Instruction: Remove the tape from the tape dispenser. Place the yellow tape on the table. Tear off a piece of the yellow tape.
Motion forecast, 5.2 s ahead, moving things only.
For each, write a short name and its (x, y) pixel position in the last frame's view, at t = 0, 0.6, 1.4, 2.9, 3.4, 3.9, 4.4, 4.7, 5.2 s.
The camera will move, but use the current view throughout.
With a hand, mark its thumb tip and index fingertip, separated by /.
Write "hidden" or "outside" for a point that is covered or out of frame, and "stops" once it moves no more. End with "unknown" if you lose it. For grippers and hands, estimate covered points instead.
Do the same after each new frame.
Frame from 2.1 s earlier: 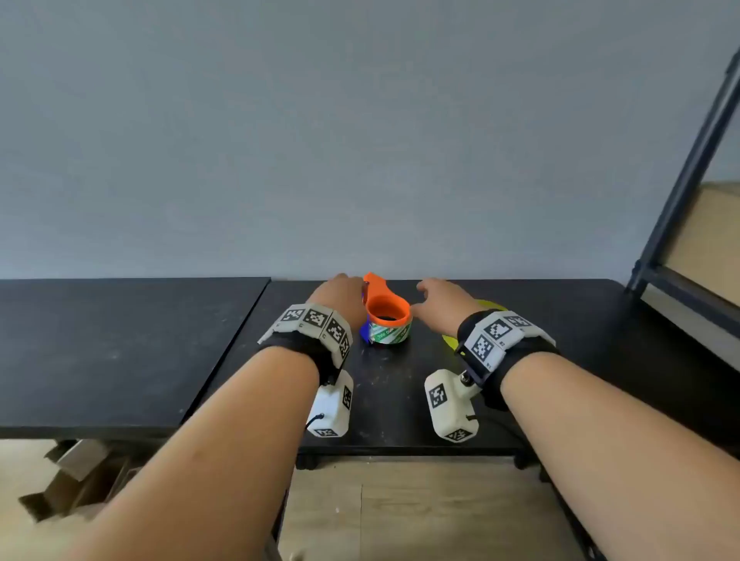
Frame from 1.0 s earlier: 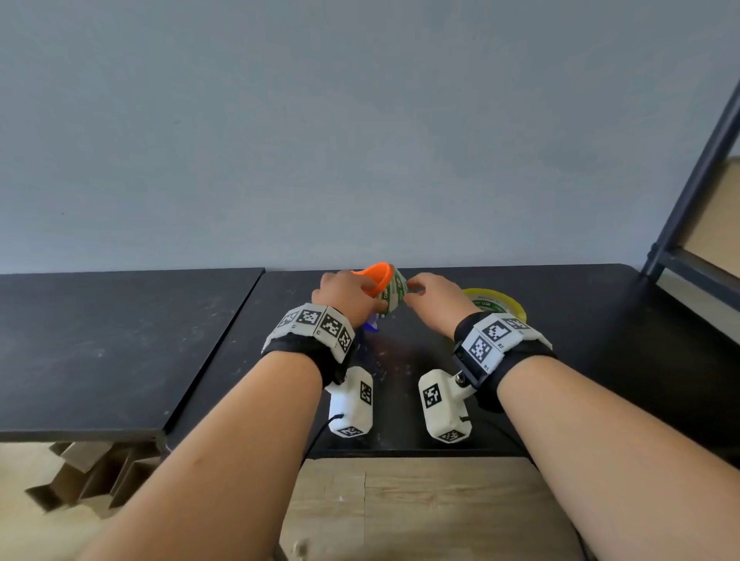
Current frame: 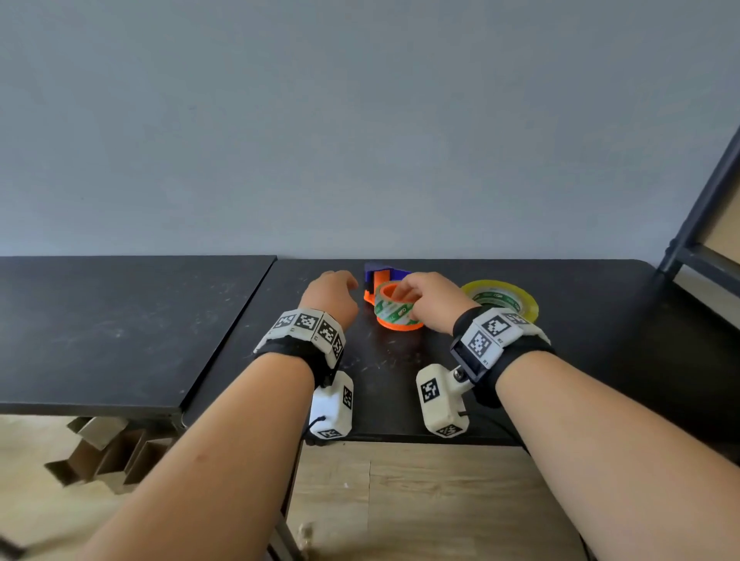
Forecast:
orange and blue tape dispenser: (386, 285) (382, 294) (402, 314) (384, 301) stops
used green and white tape roll: (397, 307) (395, 327) (465, 269) (586, 327) stops
yellow tape roll: (501, 301) (501, 301) (501, 301) (543, 323) (530, 320) (527, 329) (500, 335) (513, 333) (516, 338)
left hand: (346, 301)/(356, 284) (366, 318)/(373, 314) (392, 281)/(407, 258) (451, 311)/(464, 296) (430, 302)/(444, 286) (448, 262)/(452, 293) (450, 300)/(441, 293) (459, 287)/(454, 284) (459, 284)/(454, 282)
right hand: (413, 307)/(392, 299) (397, 337)/(406, 294) (449, 280)/(484, 243) (496, 326)/(493, 305) (498, 329)/(485, 329) (478, 326)/(476, 297) (476, 325)/(463, 304) (476, 301)/(469, 301) (476, 296)/(471, 306)

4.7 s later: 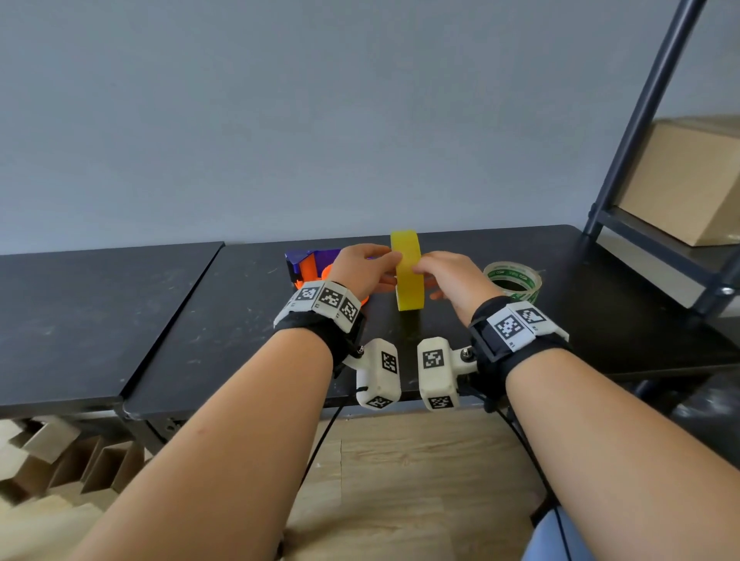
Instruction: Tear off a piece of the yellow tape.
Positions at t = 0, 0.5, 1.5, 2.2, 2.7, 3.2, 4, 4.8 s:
yellow tape roll: (407, 270) (405, 273) (402, 275) (408, 277) (418, 279) (409, 278) (413, 282) (415, 283)
left hand: (397, 254)/(394, 252) (397, 251)/(394, 250) (378, 239)/(375, 247) (393, 244)/(379, 240) (409, 245)/(392, 246) (384, 246)/(390, 238) (394, 243)/(391, 240) (398, 243)/(393, 238)
right hand: (413, 265)/(407, 266) (412, 260)/(409, 271) (406, 269)/(400, 258) (408, 269)/(401, 254) (414, 249)/(410, 259) (407, 268)/(401, 255) (414, 259)/(409, 257) (418, 243)/(421, 268)

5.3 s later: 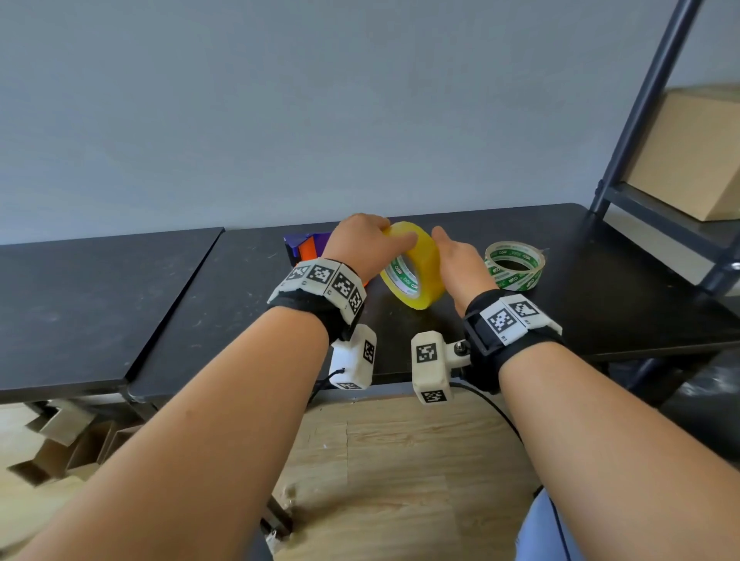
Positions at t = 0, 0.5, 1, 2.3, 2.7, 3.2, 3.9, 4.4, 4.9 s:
left hand: (411, 234)/(397, 250) (386, 224)/(383, 241) (389, 214)/(387, 221) (400, 217)/(386, 213) (411, 222)/(391, 209) (416, 228)/(398, 213) stops
right hand: (436, 226)/(425, 254) (430, 223)/(420, 261) (415, 246)/(417, 253) (422, 258)/(419, 263) (425, 263)/(412, 257) (427, 250)/(426, 249) (429, 252)/(435, 257) (432, 251)/(436, 254) (431, 246)/(431, 251)

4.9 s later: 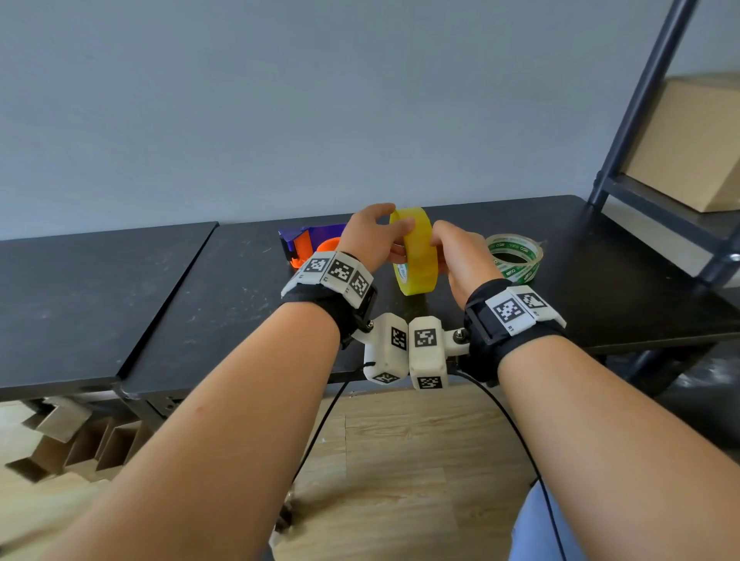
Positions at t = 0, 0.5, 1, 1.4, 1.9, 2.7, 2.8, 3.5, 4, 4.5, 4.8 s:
left hand: (412, 221)/(393, 206) (399, 218)/(380, 212) (384, 207)/(375, 210) (383, 210)/(371, 214) (400, 224)/(383, 211) (405, 222)/(401, 215) (402, 220)/(398, 214) (400, 221)/(395, 213) stops
right hand: (427, 240)/(428, 246) (418, 242)/(416, 249) (412, 253)/(405, 237) (415, 244)/(409, 231) (415, 227)/(422, 231) (419, 229)/(421, 244) (418, 234)/(421, 236) (425, 244)/(423, 252) (424, 254)/(427, 256) (430, 248)/(438, 254) (433, 261)/(428, 270)

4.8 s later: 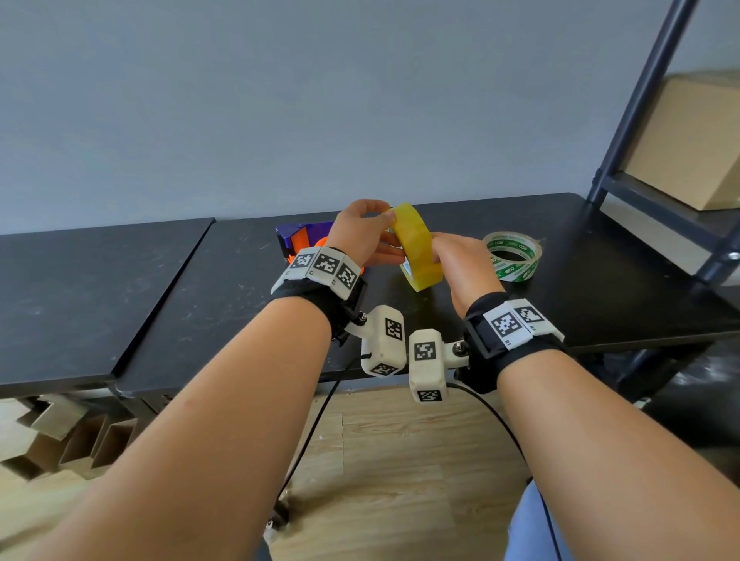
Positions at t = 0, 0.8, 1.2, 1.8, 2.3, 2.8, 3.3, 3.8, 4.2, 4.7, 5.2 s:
left hand: (395, 215)/(390, 210) (392, 213)/(389, 210) (396, 214)/(391, 210) (396, 214)/(391, 212) (398, 215)/(393, 211) (395, 215)/(390, 212) (398, 214)/(393, 211) (399, 214)/(394, 212) (375, 221)/(380, 222) (408, 219)/(408, 202) (414, 210)/(420, 211)
right hand: (432, 258)/(427, 267) (433, 238)/(440, 244) (437, 253)/(419, 250) (434, 244)/(439, 249) (437, 241)/(436, 248) (433, 238)/(440, 249) (437, 238)/(437, 245) (445, 247)/(432, 252) (434, 268)/(418, 242) (431, 256)/(419, 249) (422, 242)/(418, 246)

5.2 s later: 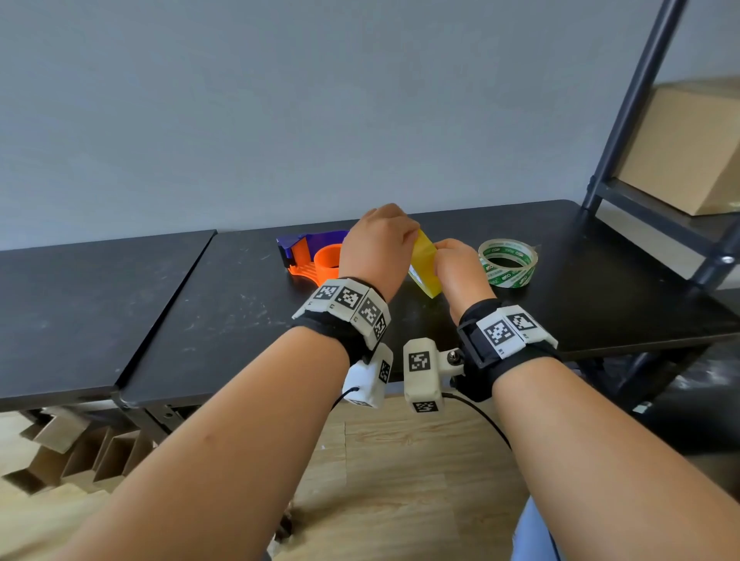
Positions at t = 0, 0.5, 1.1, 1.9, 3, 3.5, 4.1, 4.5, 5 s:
left hand: (410, 220)/(417, 221) (416, 234)/(405, 215) (413, 230)/(415, 231) (408, 227)/(404, 221) (398, 222)/(373, 218) (432, 226)/(410, 211) (436, 222)/(413, 210) (433, 225)/(410, 213) (429, 225)/(407, 213)
right hand: (419, 251)/(415, 255) (427, 252)/(421, 250) (425, 249)/(423, 258) (439, 255)/(426, 248) (433, 274)/(414, 256) (437, 247)/(435, 251) (435, 245)/(433, 251) (438, 254)/(450, 260) (435, 256)/(446, 260)

